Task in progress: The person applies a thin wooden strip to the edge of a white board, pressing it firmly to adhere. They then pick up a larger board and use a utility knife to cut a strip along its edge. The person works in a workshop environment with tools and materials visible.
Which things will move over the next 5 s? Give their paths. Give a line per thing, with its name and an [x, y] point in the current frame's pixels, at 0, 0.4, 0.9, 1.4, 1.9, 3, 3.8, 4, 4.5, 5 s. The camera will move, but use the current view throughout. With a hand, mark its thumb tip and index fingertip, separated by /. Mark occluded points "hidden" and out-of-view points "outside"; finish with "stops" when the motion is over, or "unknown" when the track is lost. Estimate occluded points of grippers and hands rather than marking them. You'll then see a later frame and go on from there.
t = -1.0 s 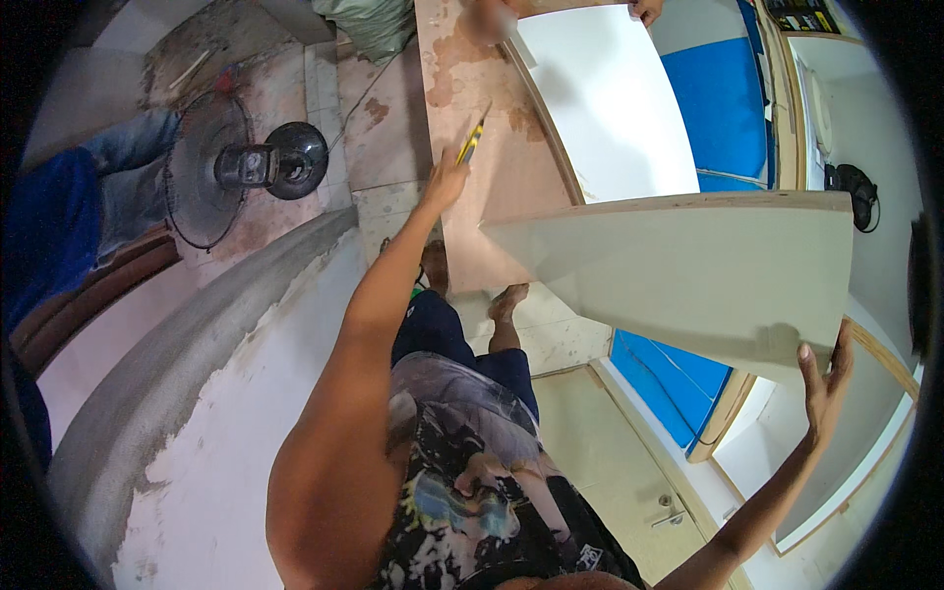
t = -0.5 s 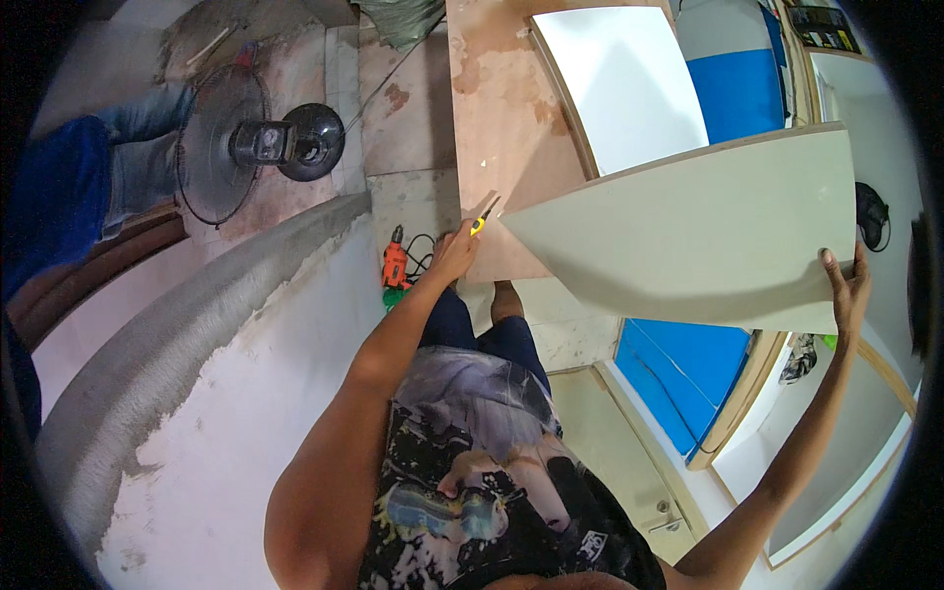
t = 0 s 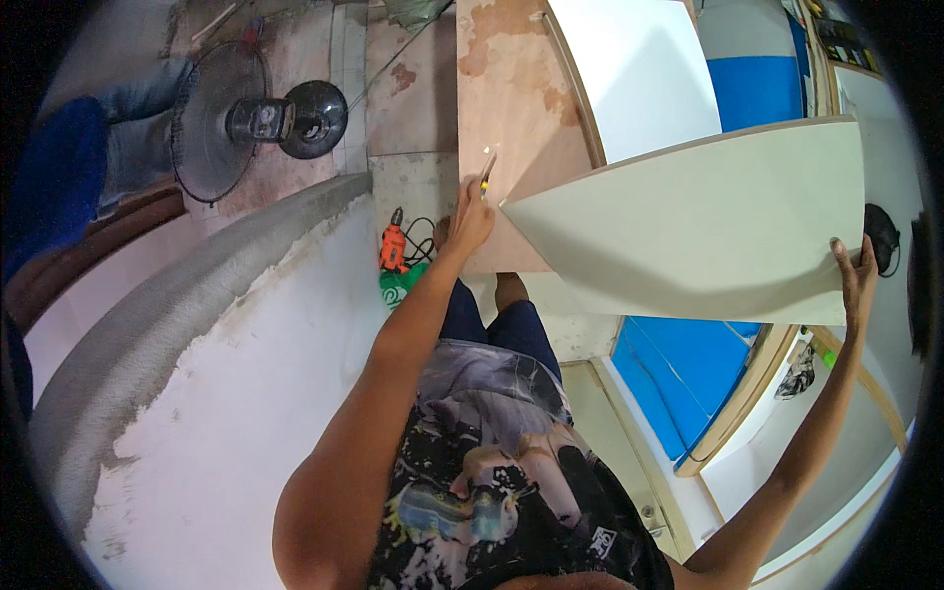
yellow utility knife: [485, 180] [487, 146] [487, 146] [487, 146] [487, 146] [487, 146] [487, 146] [487, 146] [495, 137] [492, 192]
large off-white laminated board: [708, 229] [693, 218] [692, 212] [694, 228] [690, 228] [690, 227] [701, 224] [703, 224] [715, 250] [720, 278]
left hand: [486, 202]/[477, 174] [499, 192]/[510, 173] [503, 208]/[505, 198] [501, 223]/[506, 202] [515, 218]/[513, 204] [513, 217]/[511, 218] [504, 210]/[504, 210] [509, 208]/[508, 209] [497, 160]/[482, 137] [486, 203]/[482, 188]
right hand: [838, 244]/[846, 233] [832, 214]/[840, 202] [826, 200]/[835, 190] [836, 226]/[839, 218] [830, 224]/[833, 216] [827, 225]/[831, 220] [830, 226]/[835, 221] [833, 225]/[838, 222] [840, 282]/[857, 266] [833, 346]/[857, 330]

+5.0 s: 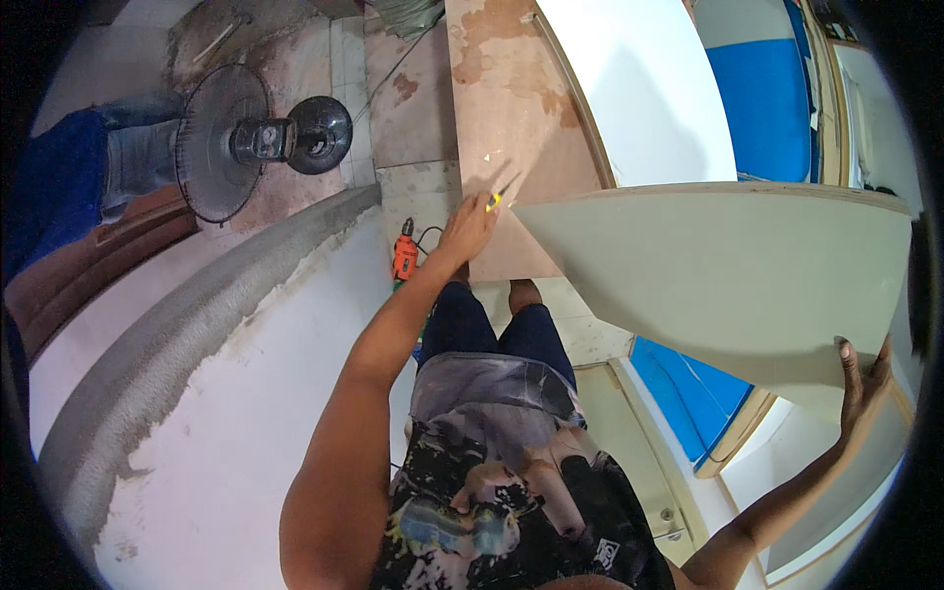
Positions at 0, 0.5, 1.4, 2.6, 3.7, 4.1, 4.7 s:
yellow utility knife: [494, 201] [492, 220] [493, 218] [487, 221] [505, 140] stops
large off-white laminated board: [730, 277] [721, 272] [718, 251] [706, 283] [715, 304] [711, 335] [633, 322]
left hand: [490, 211]/[485, 197] [491, 232]/[485, 225] [485, 233]/[483, 222] [478, 233]/[478, 225] [513, 154]/[515, 127] [557, 235]/[548, 214] [438, 216]/[447, 214]
right hand: [849, 345]/[873, 325] [851, 331]/[881, 313] [854, 286]/[872, 277] [842, 349]/[867, 343] [823, 386]/[852, 367] [799, 439]/[829, 442] [764, 438]/[841, 416]

